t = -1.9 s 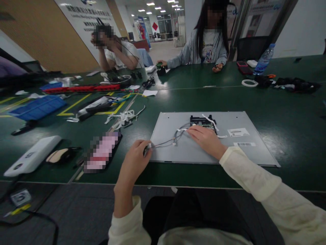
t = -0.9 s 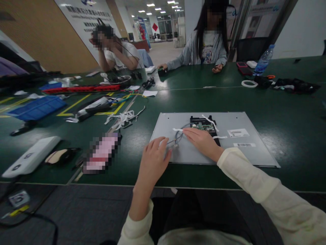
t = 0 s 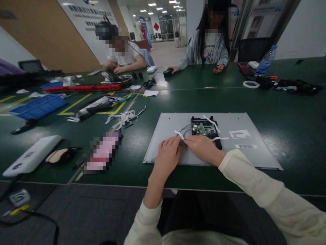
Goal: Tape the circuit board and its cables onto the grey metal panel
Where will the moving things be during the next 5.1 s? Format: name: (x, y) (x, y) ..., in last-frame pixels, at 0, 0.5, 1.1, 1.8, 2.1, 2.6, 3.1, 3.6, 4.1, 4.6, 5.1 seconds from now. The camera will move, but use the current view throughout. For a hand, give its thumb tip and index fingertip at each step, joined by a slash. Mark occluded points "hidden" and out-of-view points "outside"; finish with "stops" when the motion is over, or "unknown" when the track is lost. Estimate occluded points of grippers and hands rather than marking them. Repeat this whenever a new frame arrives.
grey metal panel: (211, 140) (211, 140) (211, 140) (211, 140) (211, 140) (211, 140) (211, 140) (211, 140) (211, 140) (205, 139) (216, 132)
circuit board in black frame: (204, 129) (204, 129) (204, 129) (204, 129) (204, 129) (204, 129) (204, 129) (204, 129) (204, 129) (204, 129) (211, 120)
white tape strip: (180, 135) (180, 124) (179, 134) (180, 135) (181, 137) (180, 138) (179, 139) (178, 139) (180, 137) (178, 134) (178, 134)
left hand: (179, 147)/(183, 140) (179, 147)/(184, 140) (180, 147)/(184, 137) (180, 141)/(183, 134) (182, 141)/(181, 134) (183, 140)/(185, 136) (183, 141)/(183, 132) (185, 147)/(176, 130) (182, 143)/(177, 128) (167, 146)/(165, 133) (163, 146)/(164, 137)
right hand: (188, 145)/(185, 144) (191, 135)/(185, 131) (187, 145)/(185, 144) (186, 152)/(186, 151) (187, 167)/(184, 154) (186, 181)/(182, 156) (198, 186)/(190, 169) (200, 187)/(192, 171) (199, 181)/(190, 166) (208, 167)/(197, 150) (207, 150)/(206, 134)

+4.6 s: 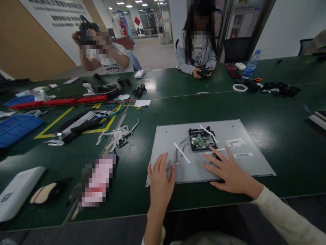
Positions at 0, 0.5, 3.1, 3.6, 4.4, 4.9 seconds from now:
grey metal panel: (206, 151) (217, 143) (282, 133) stops
circuit board in black frame: (203, 140) (210, 131) hidden (286, 76) (196, 148) (201, 147)
grey cable bundle: (177, 155) (177, 155) hidden (255, 58) (168, 161) (147, 168)
white tape strip: (182, 152) (182, 152) hidden (254, 59) (170, 159) (173, 157)
white tape strip: (216, 150) hidden hidden (283, 90) (207, 158) (211, 156)
left hand: (172, 166)/(169, 154) (169, 168)/(168, 158) (172, 173)/(175, 166) (172, 173)/(176, 166) (163, 174)/(168, 169) (166, 174)/(171, 169)
right hand: (214, 183)/(202, 167) (211, 164)/(208, 148) unknown

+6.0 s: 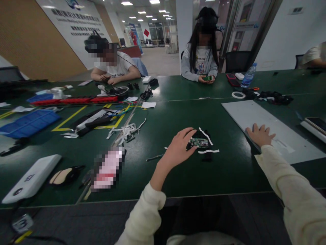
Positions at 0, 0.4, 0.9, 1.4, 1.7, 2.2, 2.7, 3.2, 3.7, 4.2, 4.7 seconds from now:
grey metal panel: (269, 129) (266, 129) (264, 127) (264, 128) (263, 129) (257, 129) (243, 131) (221, 132) (205, 137) (199, 142) (201, 143)
circuit board in black frame: (200, 142) (198, 141) (197, 141) (197, 142) (197, 142) (198, 141) (199, 135) stops
grey cable bundle: (157, 157) (157, 157) (157, 157) (157, 157) (157, 157) (153, 154) (179, 151) (177, 150) (180, 132) (179, 147) (180, 150)
white tape strip: (206, 136) (206, 136) (206, 136) (206, 136) (206, 136) (206, 135) (208, 127) (205, 124) stops
white tape strip: (209, 151) (209, 151) (209, 151) (209, 151) (209, 151) (209, 151) (212, 145) (209, 143) stops
left hand: (195, 148)/(197, 133) (194, 150)/(194, 130) (191, 150)/(193, 129) (191, 150)/(193, 131) (191, 150)/(193, 130) (193, 148)/(194, 132) (193, 145)/(190, 130) (190, 142)/(186, 128) (189, 142)/(186, 127) (191, 142)/(187, 127) (193, 143)/(189, 129)
right hand: (248, 128)/(255, 126) (248, 128)/(254, 125) (248, 127)/(254, 125) (248, 128)/(254, 126) (248, 128)/(254, 125) (243, 131)/(248, 125) (232, 135)/(234, 127) (219, 141)/(218, 129) (213, 153)/(206, 140) (210, 158)/(202, 147) (218, 149)/(213, 147)

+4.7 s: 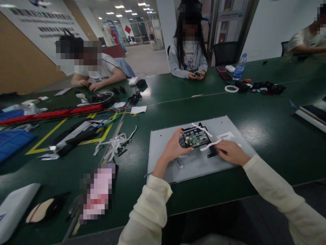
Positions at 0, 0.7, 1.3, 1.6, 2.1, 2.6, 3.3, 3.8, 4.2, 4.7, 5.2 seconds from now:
circuit board in black frame: (196, 137) (197, 140) (197, 140) (197, 140) (199, 141) (204, 139) stops
left hand: (193, 149)/(186, 135) (196, 151)/(189, 135) (196, 152)/(189, 130) (195, 152)/(189, 130) (196, 151)/(190, 130) (207, 144)/(201, 128) (204, 135)/(197, 124) (204, 135)/(195, 123) (205, 136)/(201, 127) (204, 136)/(202, 130) (204, 136)/(202, 130)
right hand: (219, 152)/(214, 150) (227, 141)/(221, 140) (220, 132)/(216, 130) (206, 132)/(206, 130) (208, 134)/(207, 132) (211, 134)/(209, 130) (209, 128)/(208, 129) (209, 131)/(208, 132) (211, 131)/(209, 132) (212, 132)/(210, 132) (216, 133)/(215, 131)

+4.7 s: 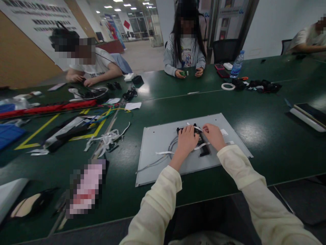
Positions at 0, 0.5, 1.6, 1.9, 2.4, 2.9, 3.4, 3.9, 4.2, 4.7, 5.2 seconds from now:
grey cable bundle: (167, 154) (167, 154) (167, 154) (167, 154) (171, 150) (166, 155) (166, 157) (166, 161) (169, 152) (169, 154) (170, 147)
white tape strip: (165, 152) (165, 152) (165, 152) (165, 152) (167, 157) (166, 153) (173, 146) (171, 147) (173, 146) (167, 148) (167, 149)
left hand: (196, 134)/(195, 127) (196, 134)/(195, 127) (186, 136)/(185, 127) (157, 151)/(151, 147) (156, 154)/(152, 149) (164, 165)/(158, 160) (156, 174)/(154, 167) (155, 176)/(153, 172) (176, 167)/(171, 153) (170, 165)/(171, 154) (168, 165)/(171, 156)
right hand: (204, 130)/(203, 130) (209, 131)/(208, 129) (205, 135)/(202, 130) (209, 133)/(204, 129) (180, 160)/(177, 156) (178, 150)/(176, 149) (183, 145)/(180, 143) (181, 147)/(178, 147) (181, 147)/(177, 147) (180, 154)/(171, 148) (178, 159)/(171, 156)

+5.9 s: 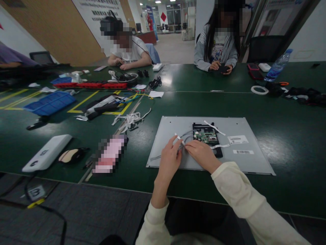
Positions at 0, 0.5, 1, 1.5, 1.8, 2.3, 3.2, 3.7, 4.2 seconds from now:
white tape strip: (219, 146) (219, 146) (219, 146) (219, 146) (219, 146) (225, 147) (229, 144) (227, 150) (225, 148)
left hand: (178, 150)/(183, 140) (181, 150)/(184, 142) (182, 146)/(183, 139) (185, 146)/(178, 130) (187, 146)/(180, 131) (217, 152)/(220, 140) (222, 144)/(221, 137) (218, 147)/(217, 150) (215, 145)/(215, 146)
right hand: (187, 150)/(186, 149) (188, 150)/(185, 149) (188, 152)/(186, 151) (190, 164)/(186, 154) (217, 152)/(212, 144) (226, 143)/(227, 143) (237, 142)/(237, 138) (235, 145)/(231, 141) (230, 144)/(228, 139)

